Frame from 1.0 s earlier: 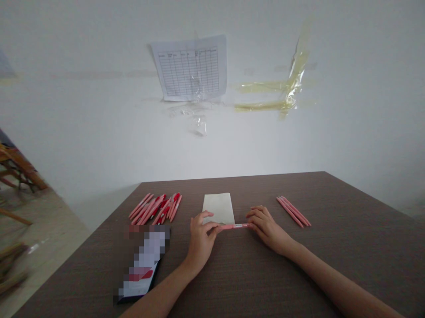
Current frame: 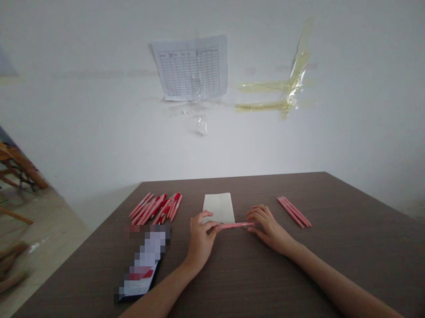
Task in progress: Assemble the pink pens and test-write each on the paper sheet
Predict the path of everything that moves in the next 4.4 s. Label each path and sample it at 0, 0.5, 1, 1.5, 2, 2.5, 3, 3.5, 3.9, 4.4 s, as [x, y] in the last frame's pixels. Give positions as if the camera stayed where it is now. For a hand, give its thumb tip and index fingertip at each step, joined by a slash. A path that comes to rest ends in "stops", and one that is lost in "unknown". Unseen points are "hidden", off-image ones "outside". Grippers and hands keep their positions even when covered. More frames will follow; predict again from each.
pink pen rear barrel: [244, 224] [243, 225] [243, 225] [242, 225] [244, 223] [245, 223] [250, 219] [255, 215] stops
white pen refill: hidden hidden hidden hidden hidden hidden [234, 222] [236, 222] [239, 232] [240, 232]
left hand: [219, 225]/[221, 226] [219, 224]/[221, 226] [219, 224]/[220, 226] [219, 225]/[220, 225] [219, 225]/[220, 225] [218, 224]/[219, 225] [215, 223]/[216, 223] [215, 223]/[216, 224] [219, 233]/[220, 231] [218, 234]/[220, 230]
right hand: [249, 227]/[246, 223] [250, 225]/[249, 225] [250, 224]/[247, 226] [249, 225]/[246, 225] [251, 225]/[250, 224] [252, 223]/[252, 222] [257, 219]/[255, 217] [262, 214]/[260, 214] stops

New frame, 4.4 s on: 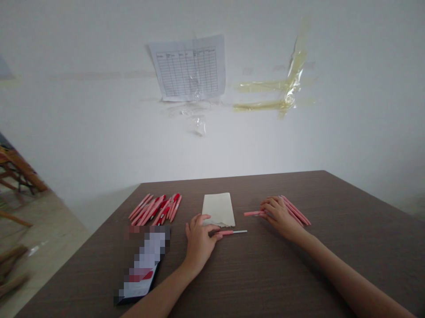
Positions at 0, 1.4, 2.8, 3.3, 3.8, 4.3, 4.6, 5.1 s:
pink pen rear barrel: [254, 214] [245, 230] [246, 230] [246, 231] [247, 231] [252, 219] stops
left hand: [218, 234]/[220, 230] [226, 241]/[229, 239] stops
right hand: [260, 213]/[259, 213] [252, 227]/[250, 226] [252, 226]/[253, 225] [252, 226]/[255, 226] [253, 226]/[256, 227] [255, 221]/[261, 223] [257, 219]/[258, 218] [240, 244]/[238, 239]

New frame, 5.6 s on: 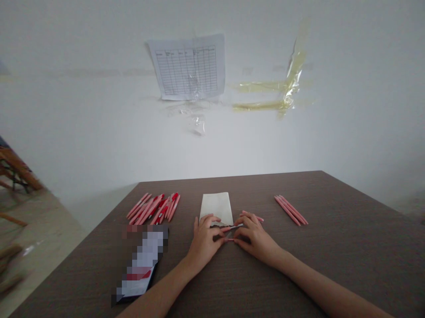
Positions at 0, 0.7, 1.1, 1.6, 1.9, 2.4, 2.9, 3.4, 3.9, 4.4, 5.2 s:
pink pen front barrel: [225, 230] [225, 230] [224, 230] [224, 230] [224, 230] [222, 230] [224, 230] [225, 230] [221, 227] [217, 227] [213, 224]
small pink pen plunger: [230, 239] [244, 231] [246, 229] stops
cream paper sheet: [216, 209] [216, 209] [216, 209] [216, 209] [216, 209] [216, 209] [216, 209] [216, 209] [216, 209] [216, 209] [206, 208]
left hand: [225, 239]/[226, 239] [226, 240]/[230, 237] [230, 245]/[231, 244] [232, 246]/[230, 246] [230, 244]/[230, 242] [217, 234]/[221, 230] [220, 231]/[222, 230] [220, 231]/[223, 230] [216, 228]/[218, 227] [213, 227]/[215, 227] [213, 224]/[210, 227]
right hand: [237, 240]/[234, 240] [248, 231]/[248, 232] [251, 229]/[252, 230] [250, 231]/[253, 232] [249, 230]/[252, 230] [251, 226]/[249, 227] [249, 228]/[245, 224] [248, 227]/[245, 228] [254, 217]/[247, 216] [257, 214]/[252, 215] [251, 221]/[246, 220]

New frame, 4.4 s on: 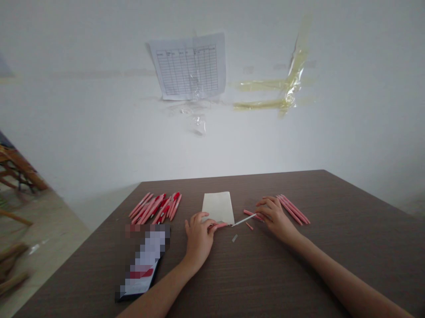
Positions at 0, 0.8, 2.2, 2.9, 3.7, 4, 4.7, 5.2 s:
small metal spring: [235, 238] [235, 238] [235, 238] [235, 238] [227, 234] [224, 232] [230, 235] [228, 233]
cream paper sheet: [218, 208] [208, 207] stops
left hand: [215, 225]/[217, 225] [215, 223]/[212, 225] [215, 227]/[215, 226] [230, 241]/[233, 236] [231, 242]/[236, 233] [222, 237]/[226, 228] [229, 235]/[229, 236] [224, 229]/[222, 223]
right hand: [259, 212]/[254, 214] [253, 219]/[248, 219] [259, 217]/[263, 220] [254, 225]/[255, 224] [251, 226]/[255, 228] stops

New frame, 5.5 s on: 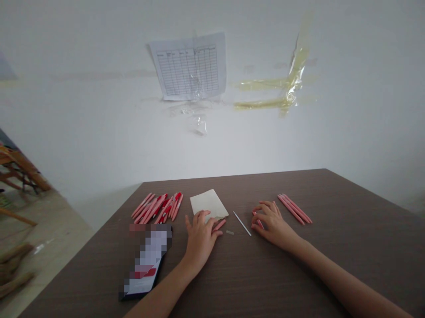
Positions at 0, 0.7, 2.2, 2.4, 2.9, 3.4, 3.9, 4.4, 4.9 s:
pink pen front barrel: [220, 225] [230, 226] [227, 222] [221, 222] [223, 223] [222, 223] [223, 223] stops
left hand: [218, 230]/[217, 223] [221, 225]/[224, 224] [222, 219]/[223, 220] [217, 219]/[219, 220] [216, 226]/[215, 227] [217, 229]/[216, 230] [219, 229]/[217, 230] [217, 227]/[216, 223] [209, 225]/[211, 217]
right hand: [255, 225]/[254, 225] [249, 227]/[246, 227] [243, 234]/[240, 231] [251, 255]/[247, 243] [253, 249]/[252, 249] [246, 230]/[246, 231] [242, 233]/[245, 233] [251, 216]/[249, 216] [266, 210]/[261, 204]

